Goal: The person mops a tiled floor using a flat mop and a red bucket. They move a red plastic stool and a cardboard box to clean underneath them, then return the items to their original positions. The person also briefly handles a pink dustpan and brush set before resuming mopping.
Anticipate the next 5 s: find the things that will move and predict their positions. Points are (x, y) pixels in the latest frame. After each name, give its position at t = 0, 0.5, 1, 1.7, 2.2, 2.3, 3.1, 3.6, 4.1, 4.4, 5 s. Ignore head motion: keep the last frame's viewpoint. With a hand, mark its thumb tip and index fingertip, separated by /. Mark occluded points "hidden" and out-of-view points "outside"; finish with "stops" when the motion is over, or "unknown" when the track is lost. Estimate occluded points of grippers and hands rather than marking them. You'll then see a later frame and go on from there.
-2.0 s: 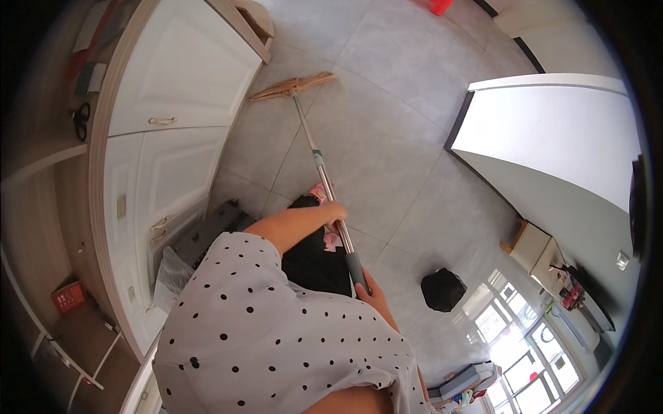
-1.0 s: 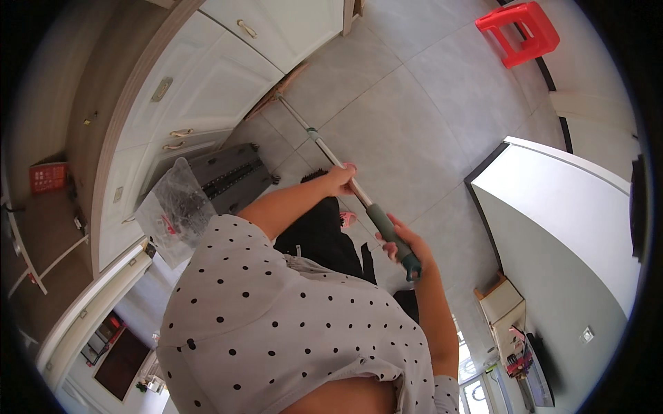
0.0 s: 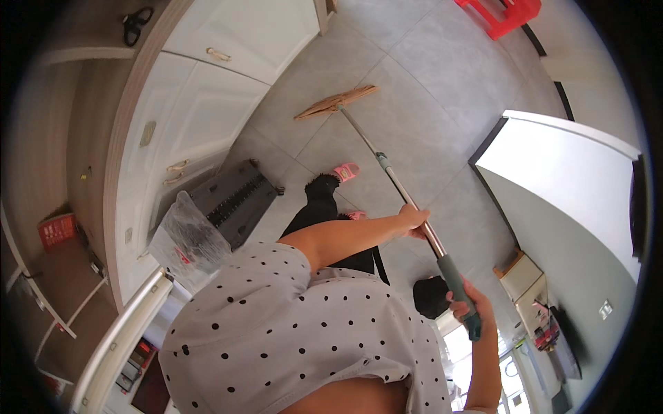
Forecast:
flat mop with metal pole and green grip: (387, 168) (306, 164) (362, 188) (361, 150) (376, 157) (386, 167) (373, 150) (379, 142) (383, 137) (380, 168) (371, 112)
left hand: (427, 215)/(423, 221) (348, 195)/(346, 202) (400, 237)/(396, 244) (381, 198)/(377, 196) (390, 210)/(386, 209) (404, 229)/(399, 229) (378, 193)/(372, 192) (376, 182)/(372, 181) (378, 174)/(375, 176) (377, 204)/(370, 202) (367, 133)/(366, 137)
right hand: (468, 284)/(455, 273) (392, 251)/(383, 244) (439, 315)/(425, 304) (420, 273)/(408, 279) (415, 291)/(402, 294) (424, 311)/(410, 306) (394, 271)/(380, 267) (390, 258)/(378, 261) (393, 247)/(382, 249) (392, 285)/(380, 273) (415, 201)/(399, 201)

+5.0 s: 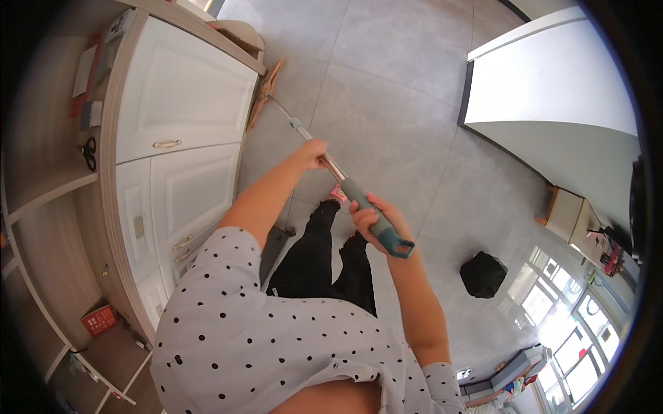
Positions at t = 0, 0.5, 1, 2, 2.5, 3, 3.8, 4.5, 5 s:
flat mop with metal pole and green grip: (305, 132) (378, 225) (282, 181) (424, 279) (358, 242) (424, 287) (437, 317) (457, 330) (462, 267)
left hand: (324, 151)/(325, 155) (396, 268)/(393, 265) (321, 201)/(321, 203) (438, 319)/(432, 321) (375, 256)/(374, 259) (424, 311)/(422, 314) (434, 335)/(430, 336) (455, 357)/(450, 360) (451, 285)/(445, 287)
right hand: (370, 199)/(355, 206) (419, 340)/(402, 345) (347, 254)/(336, 264) (446, 372)/(431, 378) (403, 322)/(394, 309) (445, 362)/(437, 353) (446, 383)/(439, 373) (459, 398)/(453, 391) (465, 344)/(457, 341)

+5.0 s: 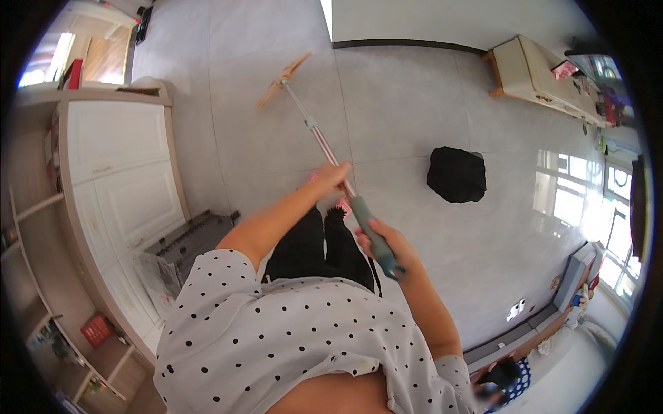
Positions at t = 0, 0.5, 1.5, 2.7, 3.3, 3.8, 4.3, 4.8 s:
flat mop with metal pole and green grip: (315, 130) (351, 153) (363, 218) (362, 253) (357, 244) (405, 328) (365, 270) (369, 295)
left hand: (350, 169)/(347, 177) (359, 230)/(358, 222) (380, 267)/(374, 277) (357, 299)/(355, 303) (359, 269)/(358, 270) (395, 358)/(390, 357) (371, 281)/(366, 283) (367, 329)/(361, 322)
right hand: (376, 223)/(367, 224) (391, 259)/(376, 267) (391, 323)/(381, 318) (352, 362)/(351, 348) (373, 329)/(368, 316) (389, 404)/(387, 393) (382, 342)/(375, 337) (371, 381)/(366, 371)

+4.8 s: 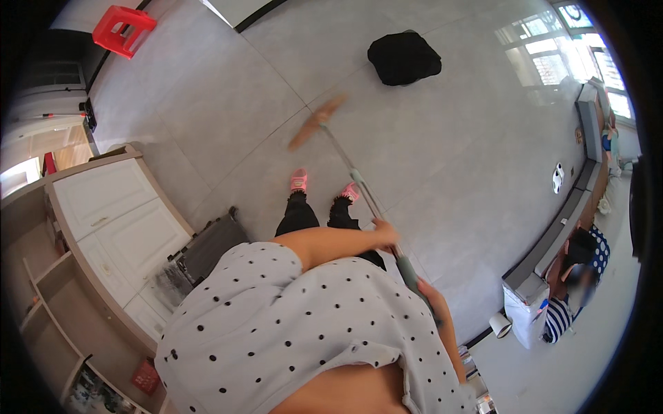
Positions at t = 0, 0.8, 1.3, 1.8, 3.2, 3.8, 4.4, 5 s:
flat mop with metal pole and green grip: (359, 181) (223, 188) (131, 200) (109, 212) (105, 194) (97, 182) (107, 171) (97, 171)
left hand: (390, 231)/(380, 228) (292, 197)/(292, 187) (130, 199)/(130, 197) (94, 239)/(93, 240) (97, 219)/(97, 225) (88, 206)/(85, 211) (97, 192)/(97, 199) (87, 194)/(86, 201)
right hand: (418, 279)/(408, 272) (302, 228)/(293, 243) (194, 114)/(193, 115) (115, 55)/(117, 56) (47, 132)/(47, 135) (45, 150)/(44, 156) (52, 167)/(52, 171) (43, 160)/(43, 161)

